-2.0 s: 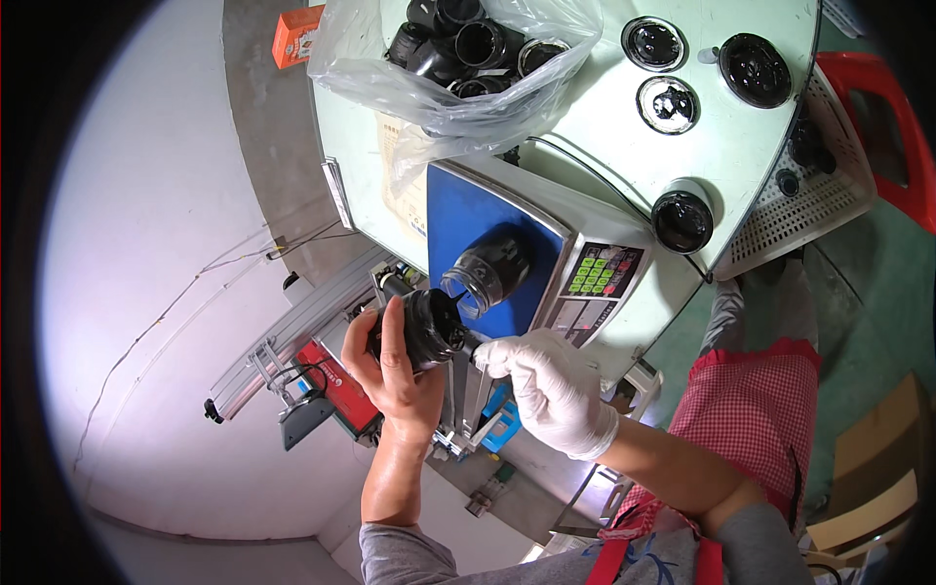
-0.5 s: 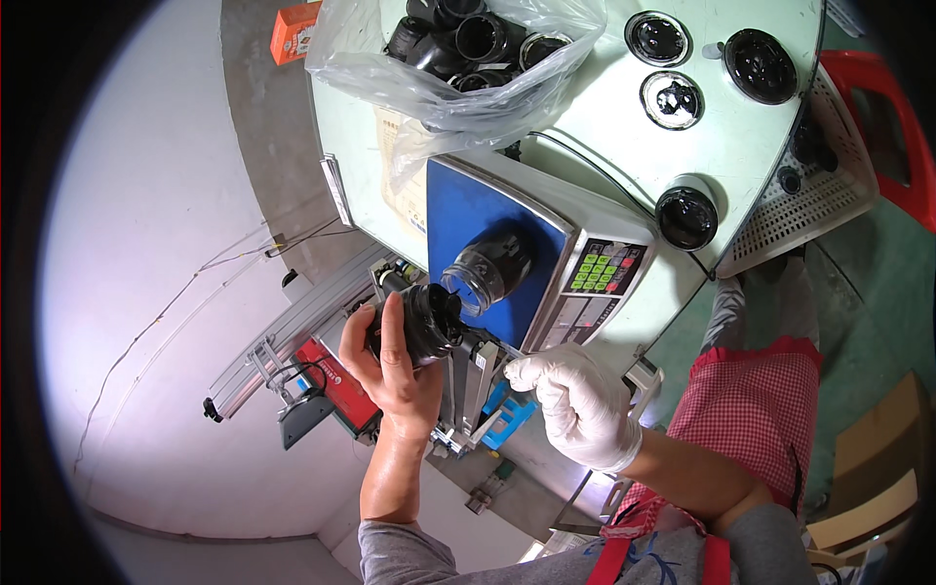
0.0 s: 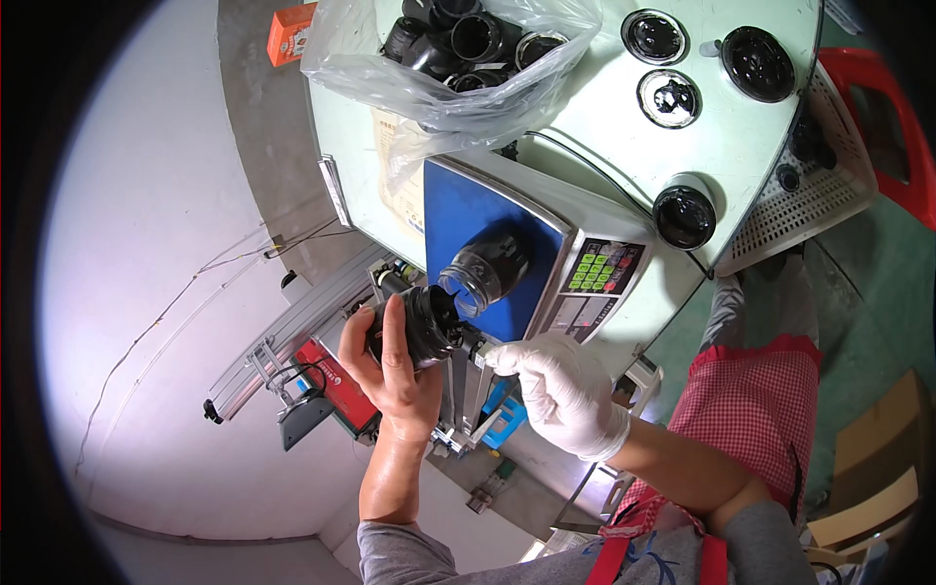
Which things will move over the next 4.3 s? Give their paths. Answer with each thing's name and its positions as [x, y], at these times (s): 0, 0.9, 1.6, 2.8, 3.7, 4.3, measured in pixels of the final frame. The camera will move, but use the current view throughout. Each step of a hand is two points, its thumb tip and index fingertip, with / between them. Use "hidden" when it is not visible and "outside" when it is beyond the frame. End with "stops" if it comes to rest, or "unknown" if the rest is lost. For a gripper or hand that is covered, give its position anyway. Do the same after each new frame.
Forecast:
thin metal spatula: [474, 344] [488, 343] [485, 347] [489, 353] [484, 360] [493, 347]
right hand: [511, 368]/[496, 356] [528, 378]/[528, 372] [523, 385]/[526, 371] [528, 395]/[529, 383] [525, 395]/[527, 389] [527, 389]/[516, 375]

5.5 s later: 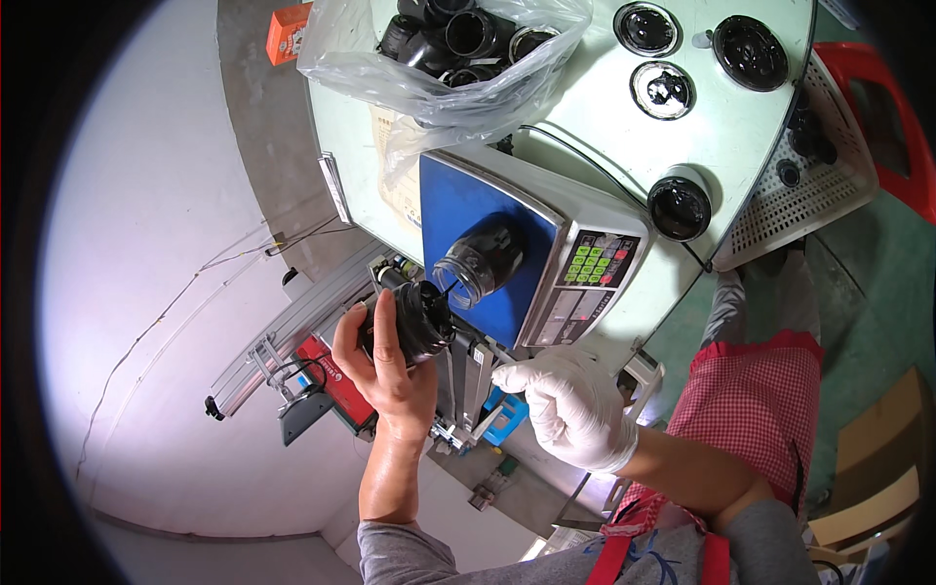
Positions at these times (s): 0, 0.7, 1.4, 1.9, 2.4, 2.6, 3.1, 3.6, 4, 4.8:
thin metal spatula: [483, 342] [479, 345] [483, 347] [475, 350] [473, 352] [472, 352] [467, 353] [465, 357] [463, 356] [454, 375]
right hand: [526, 380]/[517, 374] [527, 390]/[506, 375] [522, 389]/[504, 373] [517, 386]/[498, 380] [514, 383]/[494, 379] [514, 384]/[492, 380] [513, 385]/[485, 379] [513, 388]/[486, 382] [510, 389]/[485, 381] [494, 414]/[461, 396]

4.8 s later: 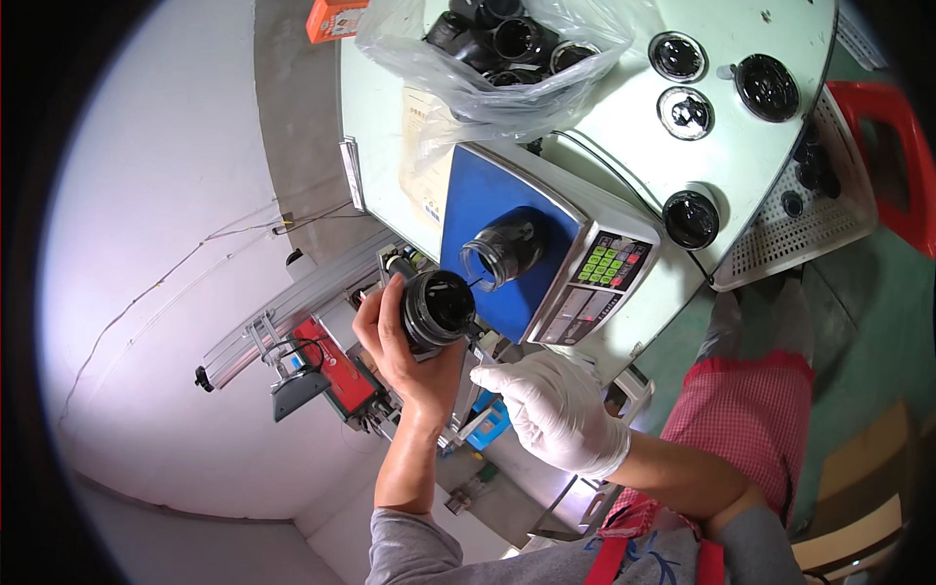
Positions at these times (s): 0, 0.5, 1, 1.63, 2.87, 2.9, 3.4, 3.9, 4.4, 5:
black paste jar: [433, 309] [459, 308] [481, 309] [734, 364] [770, 373] [772, 373] [775, 318] [592, 51] [499, 10] [521, 46]
thin metal spatula: [475, 348] [430, 363] [409, 402] [646, 535] [710, 524] [709, 523] [735, 478] [501, 42] hidden hidden
clear plastic bag of jars: [494, 66] [494, 66] [494, 66] [494, 66] [494, 66] [494, 66] [494, 66] [494, 66] [494, 66] [502, 31]
left hand: [449, 320]/[400, 276] [494, 322]/[411, 290] [512, 341]/[419, 291] [720, 423]/[676, 351] [777, 443]/[721, 385] [778, 442]/[724, 383] [782, 398]/[731, 312] [628, 61]/[519, 47] [502, 21]/[433, 2] [691, 408]/[676, 350]
right hand: [508, 391]/[483, 367] [463, 407]/[430, 393] [428, 442]/[394, 428] [647, 569]/[620, 569] [741, 547]/[725, 540] [741, 547]/[726, 541] [765, 504]/[755, 499] [550, 13]/[530, 9] outside [449, 22]/[447, 23]

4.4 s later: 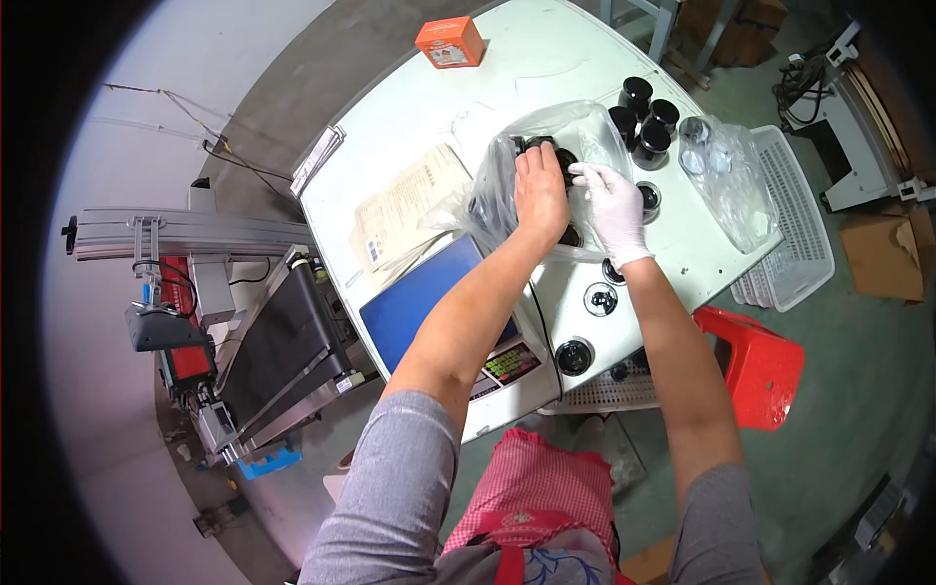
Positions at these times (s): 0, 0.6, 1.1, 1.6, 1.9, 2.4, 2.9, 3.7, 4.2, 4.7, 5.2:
black paste jar: [560, 173] [550, 202] stops
thin metal spatula: hidden hidden hidden [573, 167] [583, 166] [601, 331] [587, 365] [602, 366] [595, 365] [603, 381] [526, 436]
black paste jar: [573, 357] [573, 357] [573, 357] [573, 357] [573, 357] [573, 357] [573, 357] [589, 358] [592, 356] [588, 367] [499, 407]
left hand: [563, 189]/[549, 145] [561, 459]/[565, 421] [549, 466]/[548, 433] [555, 468]/[553, 438] [555, 467]/[553, 438] [560, 428]/[541, 395] [588, 392]/[555, 362] [606, 373]/[564, 350] [604, 368]/[572, 336] [600, 376]/[575, 345] [509, 406]/[481, 386]
right hand: [587, 172]/[576, 169] [539, 161]/[533, 155] [565, 156]/[561, 156] [592, 159]/[584, 159] [606, 163]/[595, 161] [650, 329]/[635, 327] [606, 375]/[600, 360] [621, 370]/[616, 360] [615, 373]/[608, 365] [628, 395]/[619, 381] [555, 448]/[544, 439]

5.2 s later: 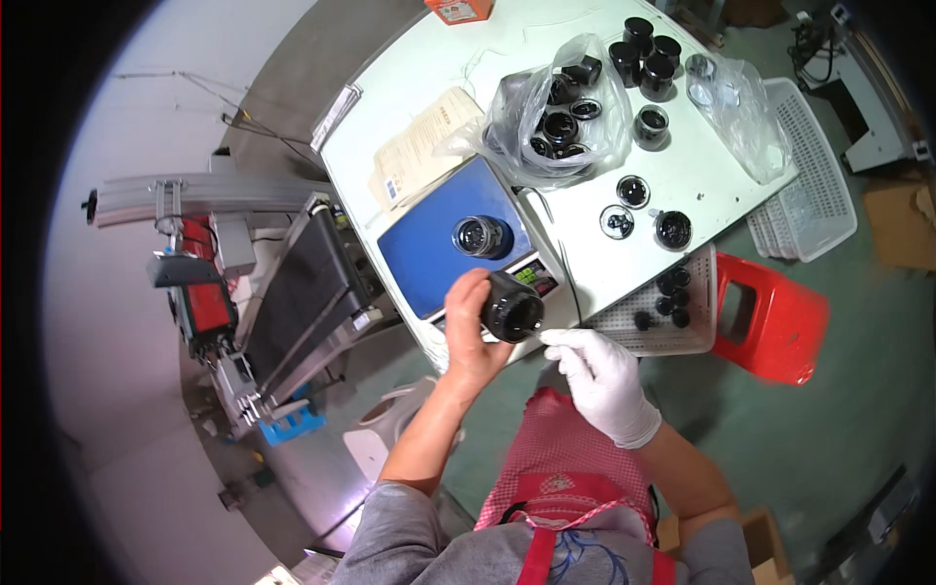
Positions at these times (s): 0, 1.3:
thin metal spatula: [535, 332] [427, 287]
black paste jar: [509, 307] [405, 252]
left hand: [521, 315]/[489, 282] [413, 265]/[393, 224]
right hand: [567, 348]/[555, 335] [451, 319]/[440, 291]

